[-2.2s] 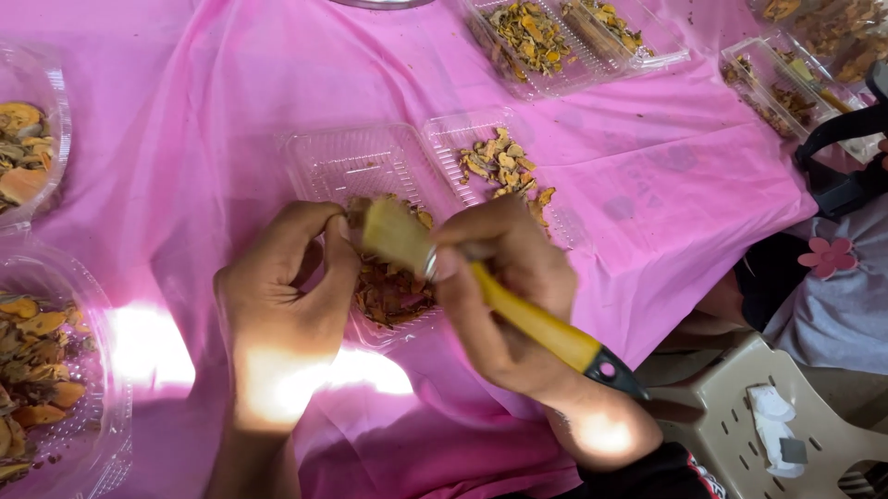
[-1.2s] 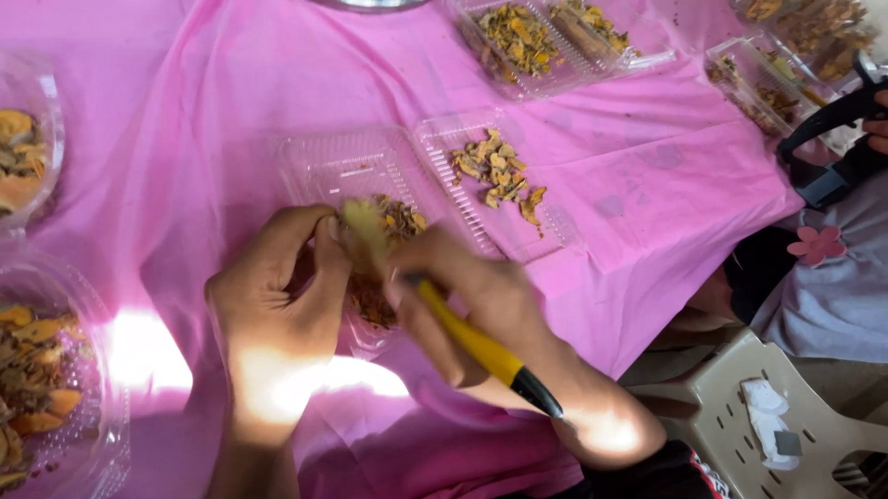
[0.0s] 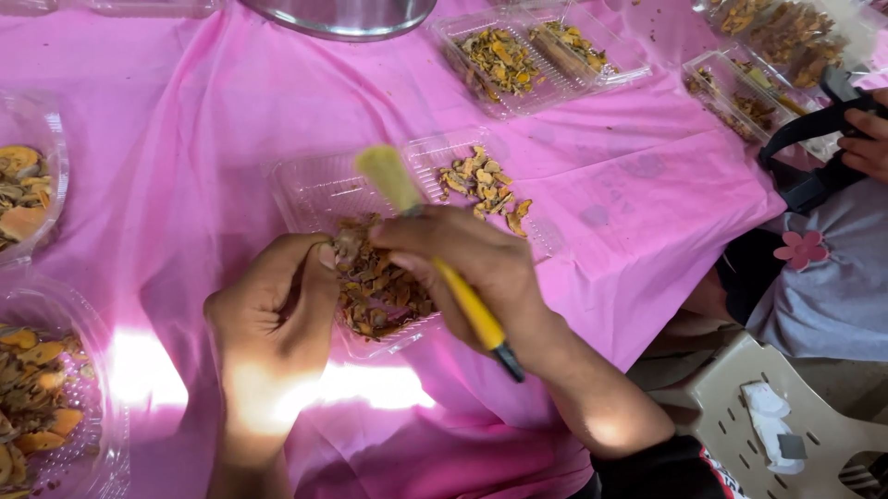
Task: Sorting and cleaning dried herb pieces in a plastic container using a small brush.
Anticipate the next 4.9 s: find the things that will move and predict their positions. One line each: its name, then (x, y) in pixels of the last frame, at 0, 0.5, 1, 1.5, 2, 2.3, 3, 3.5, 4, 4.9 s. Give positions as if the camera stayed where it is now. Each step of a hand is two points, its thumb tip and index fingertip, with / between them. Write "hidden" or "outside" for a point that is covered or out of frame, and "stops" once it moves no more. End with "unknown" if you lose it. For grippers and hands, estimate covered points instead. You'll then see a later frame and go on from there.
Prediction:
small brush with yellow and black handle: (447, 272) (428, 254) (477, 307) (436, 321) (465, 294) (467, 281) (534, 225) (397, 283) (460, 252) (439, 281)
small round tan herb piece: (343, 249) (363, 256) (347, 249) (335, 252) (349, 260) (339, 253) hidden hidden hidden hidden
left hand: (320, 257)/(343, 267) (351, 277)/(361, 260) (326, 267)/(335, 256) (321, 265)/(334, 259) (326, 273)/(341, 261) (314, 265)/(327, 250) (332, 275)/(328, 258) (319, 269)/(327, 253) (347, 284)/(355, 273) (365, 309)/(367, 314)
right hand: (395, 257)/(381, 237) (375, 263)/(364, 256) (432, 292)/(414, 268) (402, 312)/(386, 291) (420, 291)/(414, 255) (418, 257)/(393, 246) (472, 210)/(466, 204) (376, 293)/(335, 293) (386, 267)/(383, 268) (370, 286)/(360, 269)

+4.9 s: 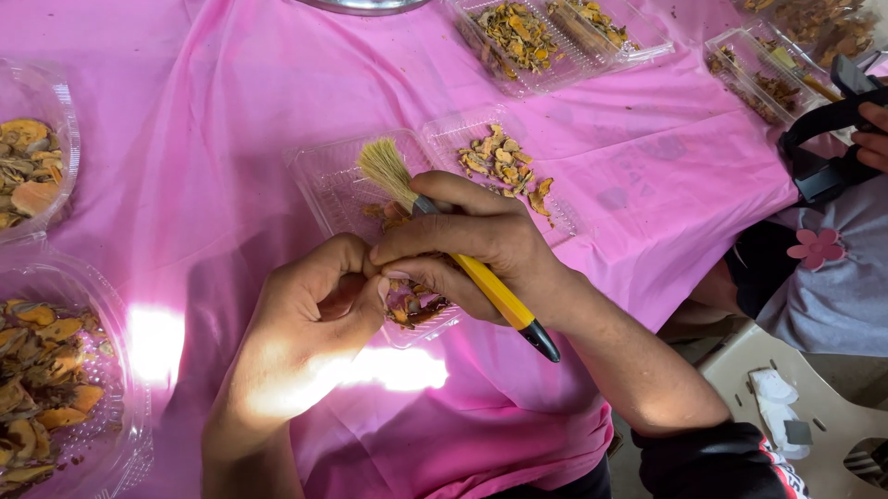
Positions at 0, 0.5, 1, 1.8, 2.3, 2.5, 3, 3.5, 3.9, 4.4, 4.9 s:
small brush with yellow and black handle: (465, 258) (498, 319) (458, 308) (455, 318) (498, 344) (510, 305) (546, 246) (547, 232) (458, 232) (474, 236) (498, 228)
thin brown herb piece: (384, 273) (365, 263) (372, 265) (385, 269) (369, 252) (361, 250) hidden hidden hidden hidden hidden
left hand: (385, 287)/(387, 292) (360, 277)/(369, 273) (366, 289)/(369, 278) (373, 271)/(385, 284) (358, 263)/(361, 269) (347, 265)/(353, 264) (392, 252)/(381, 234) (347, 254)/(354, 237) (347, 262)/(361, 239) (343, 258)/(358, 240) (343, 254)/(356, 241)
right hand: (393, 263)/(383, 245) (446, 306)/(435, 280) (405, 286)/(379, 250) (412, 296)/(403, 283) (433, 301)/(428, 277) (458, 274)/(436, 275) (474, 216)/(476, 216) (481, 229)/(463, 194) (429, 218)/(419, 221) (460, 240)/(419, 228) (426, 233)/(441, 231)

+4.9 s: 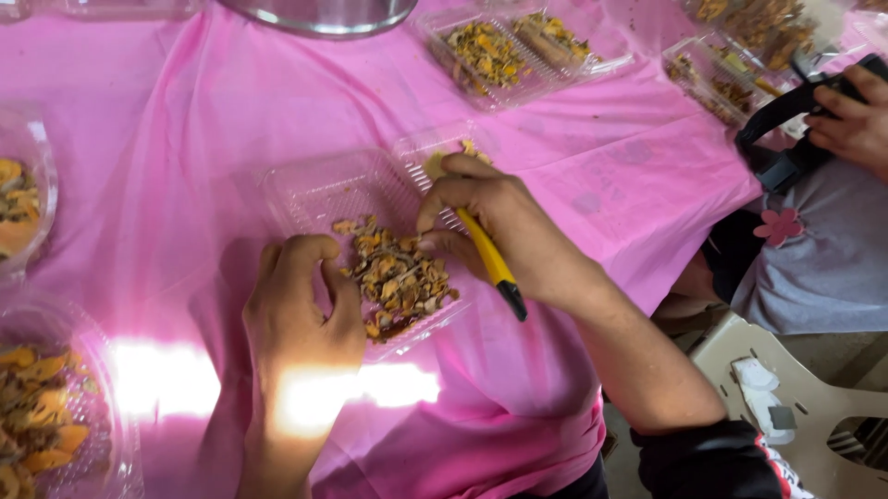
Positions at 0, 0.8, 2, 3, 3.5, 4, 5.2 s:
small brush with yellow and black handle: (476, 236) (468, 261) (484, 329) (458, 284) (494, 275) (524, 287) (512, 302)
small curled yellowish herb piece: hidden (384, 262) (350, 256) (374, 261) (400, 269) (372, 255) (360, 250)
left hand: (327, 269)/(338, 255) (378, 285)/(386, 279) (357, 274)/(364, 273) (360, 289)/(369, 288) (385, 293)/(385, 288) (367, 278)/(373, 266) (351, 278)/(363, 259)
right hand: (407, 244)/(421, 241) (387, 262)/(394, 261) (408, 302)/(412, 288) (389, 285)/(385, 256) (429, 270)/(424, 259) (473, 277)/(489, 229) (461, 287)/(466, 260)

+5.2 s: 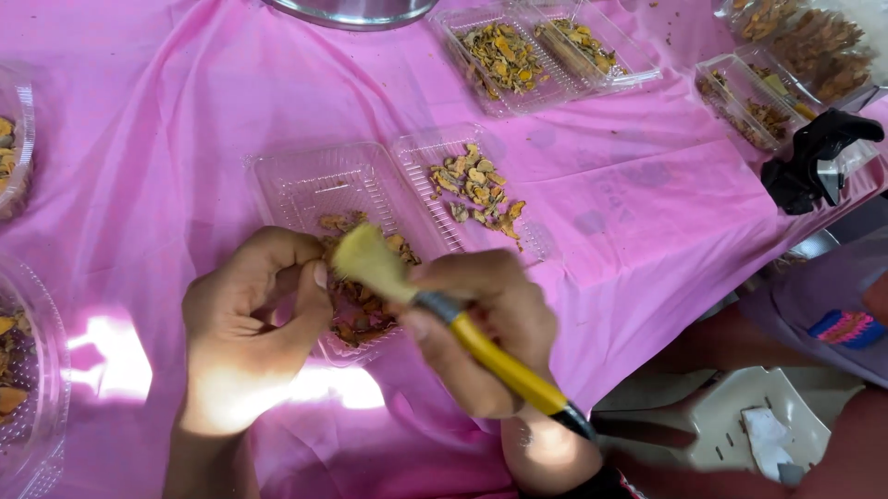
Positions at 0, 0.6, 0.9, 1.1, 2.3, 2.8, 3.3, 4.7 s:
small brush with yellow and black handle: (465, 330) (449, 295) (524, 219) (498, 256) (442, 277) (452, 332) (436, 350) (434, 316)
small curled yellowish herb piece: (327, 252) (364, 267) hidden hidden hidden hidden hidden hidden
flat orange herb slice: hidden hidden hidden hidden (351, 263) (329, 262) (326, 257) (314, 263)
left hand: (316, 281)/(330, 261) (340, 280)/(347, 272) (296, 258)/(305, 245) (295, 258)/(305, 250) (328, 278)/(339, 270) (319, 290)/(319, 298) (325, 292)/(328, 294) (305, 280)/(325, 283)
right hand: (412, 306)/(421, 278) (380, 275)/(387, 268) (493, 195)/(475, 192) (455, 234)/(423, 221) (364, 263)/(365, 256) (398, 303)/(426, 251) (393, 314)/(374, 301) (380, 301)/(386, 269)

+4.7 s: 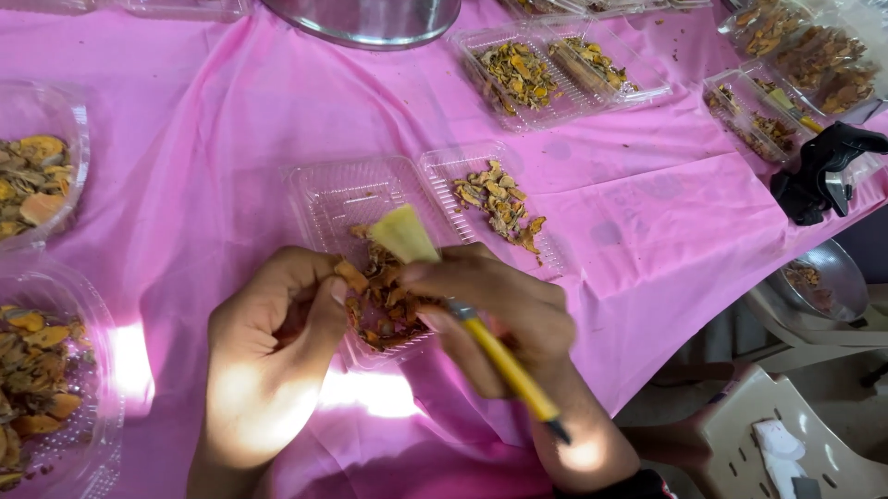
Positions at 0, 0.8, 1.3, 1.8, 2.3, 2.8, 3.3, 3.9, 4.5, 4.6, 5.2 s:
small brush with yellow and black handle: (472, 324) (470, 305) (535, 220) (489, 252) (484, 253) (476, 249) (471, 249) (476, 251) stops
flat orange herb slice: (350, 274) (376, 276) hidden hidden hidden hidden hidden hidden hidden hidden hidden
left hand: (341, 290)/(359, 293) (363, 290)/(371, 286) (324, 270)/(332, 261) (331, 271)/(329, 257) (320, 248)/(309, 252) (333, 261)/(314, 256) (331, 261)/(313, 258) (335, 260)/(325, 260) (336, 259)/(326, 258) (336, 258)/(326, 254) (330, 255)/(316, 255)
right hand: (420, 310)/(427, 279) (411, 284)/(397, 268) (497, 195)/(493, 193) (439, 240)/(420, 221) (437, 234)/(415, 222) (434, 236)/(413, 227) (432, 236)/(410, 227) (428, 240)/(413, 230) (434, 239)/(415, 226) (429, 236)/(414, 224) (430, 246)/(418, 235)

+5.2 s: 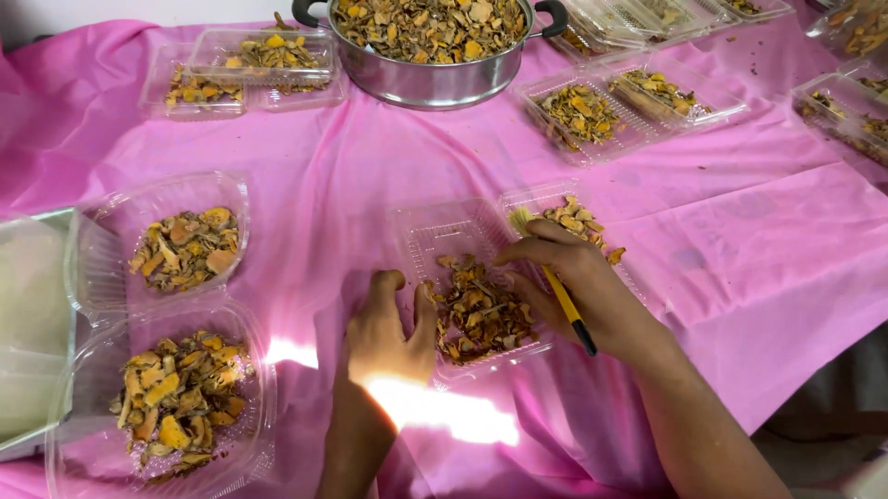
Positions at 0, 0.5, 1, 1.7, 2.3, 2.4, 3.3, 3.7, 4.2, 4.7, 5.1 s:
small brush with yellow and black handle: (555, 284) (557, 284) (556, 283) (560, 280) (562, 281) (561, 283) (561, 282) (562, 285) (558, 293) (514, 313) (550, 295)
left hand: (422, 290)/(410, 291) (423, 285)/(415, 287) (429, 285)/(414, 289) (418, 283)/(408, 295) (412, 282)/(409, 294) (412, 284)/(409, 294) (420, 287)/(415, 304) (415, 291)/(414, 307) (409, 289)/(409, 301) (413, 290)/(410, 301) (436, 297)/(417, 272)
right hand: (510, 279)/(499, 269) (512, 277)/(499, 264) (511, 276)/(499, 265) (521, 278)/(498, 264) (522, 275)/(500, 265) (521, 275)/(501, 265) (524, 272)/(503, 265) (523, 271)/(501, 268) (505, 287)/(492, 285) (473, 316)/(474, 319) (491, 283)/(488, 287)

